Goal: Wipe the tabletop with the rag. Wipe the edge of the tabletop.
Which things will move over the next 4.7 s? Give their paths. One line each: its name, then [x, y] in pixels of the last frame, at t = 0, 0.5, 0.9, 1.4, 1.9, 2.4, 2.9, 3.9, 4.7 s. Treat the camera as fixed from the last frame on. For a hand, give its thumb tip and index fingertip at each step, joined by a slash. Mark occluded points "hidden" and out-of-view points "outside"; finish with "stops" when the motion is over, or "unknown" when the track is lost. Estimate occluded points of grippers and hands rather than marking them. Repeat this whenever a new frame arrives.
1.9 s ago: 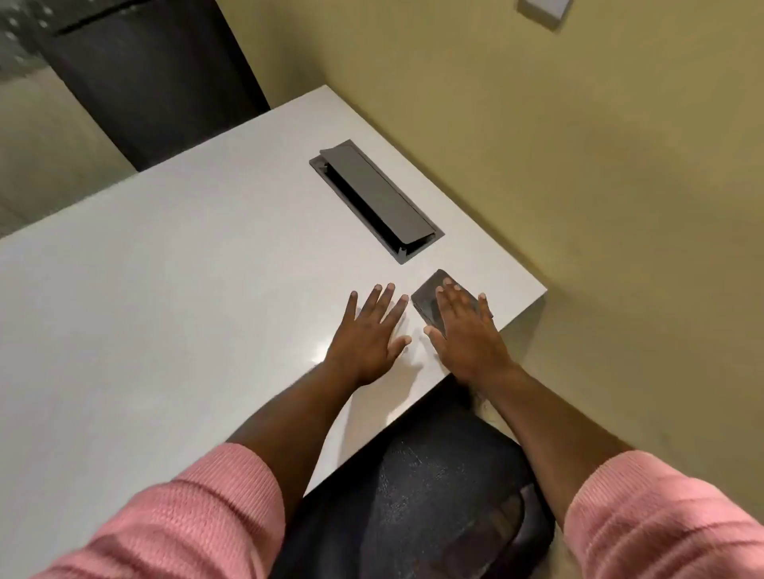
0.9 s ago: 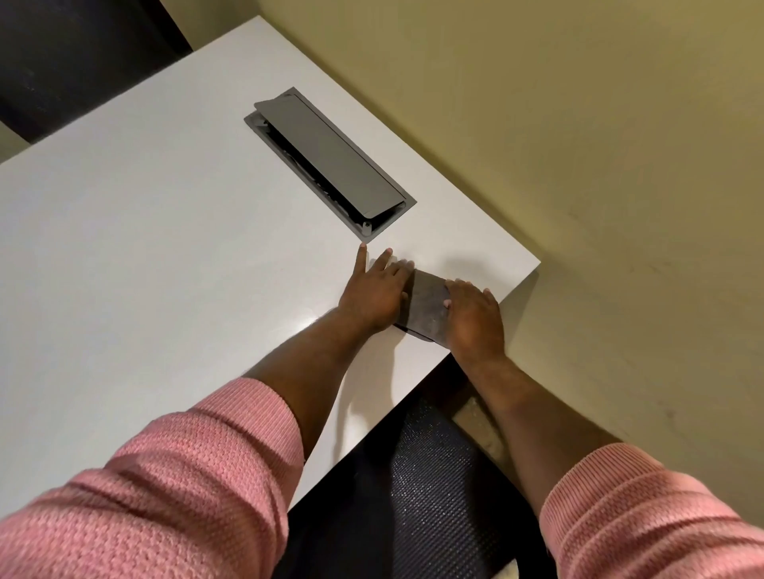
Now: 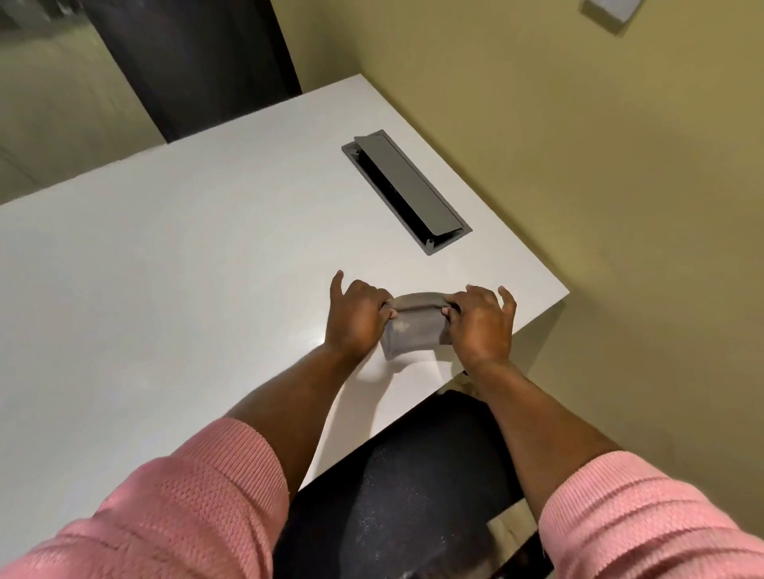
gray folded rag: [418, 324] [206, 448] outside outside outside outside outside outside outside
left hand: [383, 307]/[382, 315] [160, 436]/[167, 433] outside outside outside outside outside outside outside
right hand: [451, 314]/[447, 307] [261, 415]/[254, 408] [81, 578]/[77, 569] outside [60, 569]/[73, 548] [58, 533]/[50, 506] [58, 536]/[45, 511] [54, 541]/[46, 507] [23, 575]/[7, 547]

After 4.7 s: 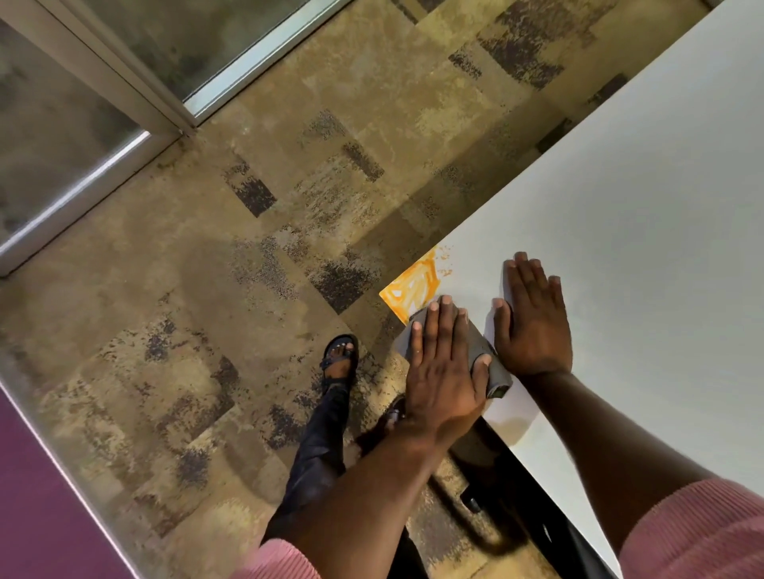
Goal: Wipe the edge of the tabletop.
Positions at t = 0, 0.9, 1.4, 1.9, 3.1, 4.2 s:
gray folded rag: [461, 352] [452, 319] [454, 304] [450, 293] [423, 335] [432, 292]
left hand: [477, 353]/[454, 308] [476, 325]/[459, 279] [481, 307]/[468, 261] [474, 304]/[460, 257] [442, 341]/[424, 294] [434, 273]/[413, 250]

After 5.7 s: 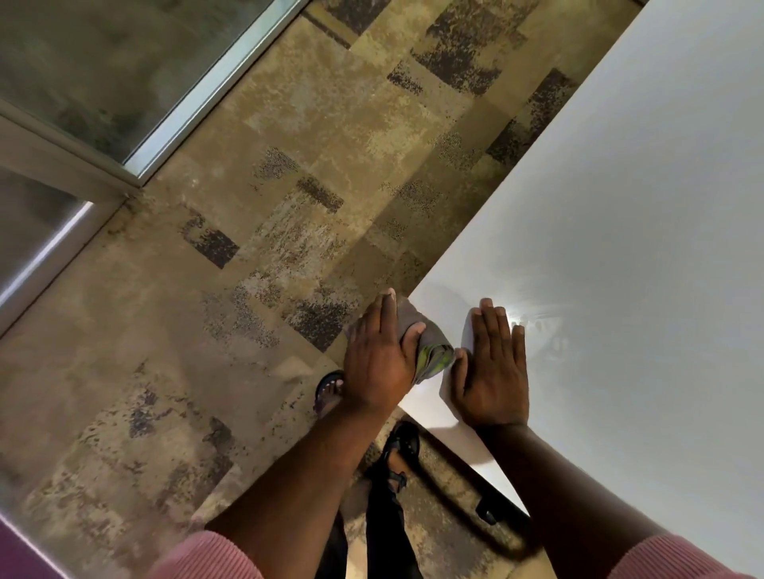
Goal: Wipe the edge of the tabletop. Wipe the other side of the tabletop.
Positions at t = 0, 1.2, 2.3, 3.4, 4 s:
gray folded rag: [417, 341] [436, 296] [442, 359] [518, 419] [534, 389]
left hand: [414, 328]/[382, 297] [426, 293]/[412, 265] [463, 404]/[470, 351] [482, 353]/[518, 319] [486, 352]/[518, 319]
right hand: [465, 351]/[484, 310] [465, 349]/[484, 310] [492, 360]/[500, 321] [492, 416]/[539, 424] [517, 374]/[564, 377]

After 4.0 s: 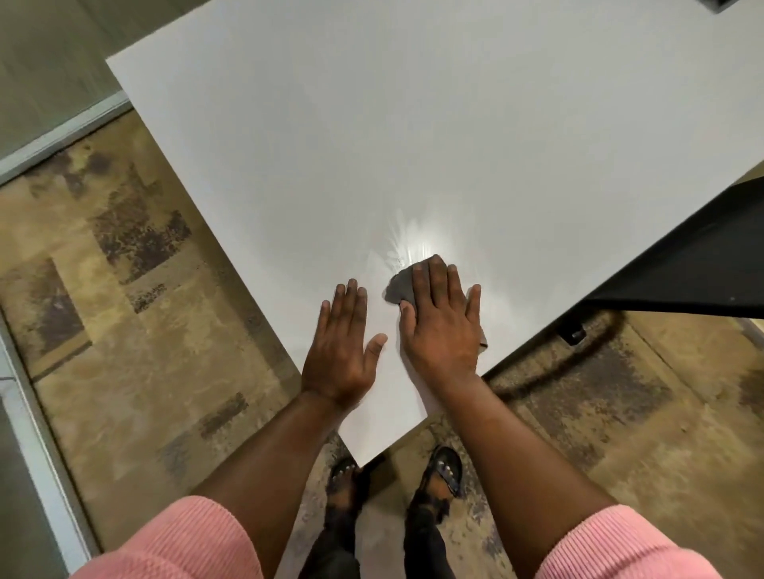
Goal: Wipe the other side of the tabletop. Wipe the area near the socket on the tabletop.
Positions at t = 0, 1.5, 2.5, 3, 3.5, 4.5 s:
gray folded rag: [424, 295] [445, 385] [398, 393] [408, 435] [434, 433] outside
left hand: [377, 331]/[357, 291] [396, 346]/[379, 298] [383, 338]/[380, 304] [417, 395]/[441, 369] [419, 389]/[422, 382] outside
right hand: [407, 306]/[419, 266] [423, 395]/[467, 382] [384, 402]/[414, 367] [443, 439]/[459, 412] [482, 441]/[482, 429] outside

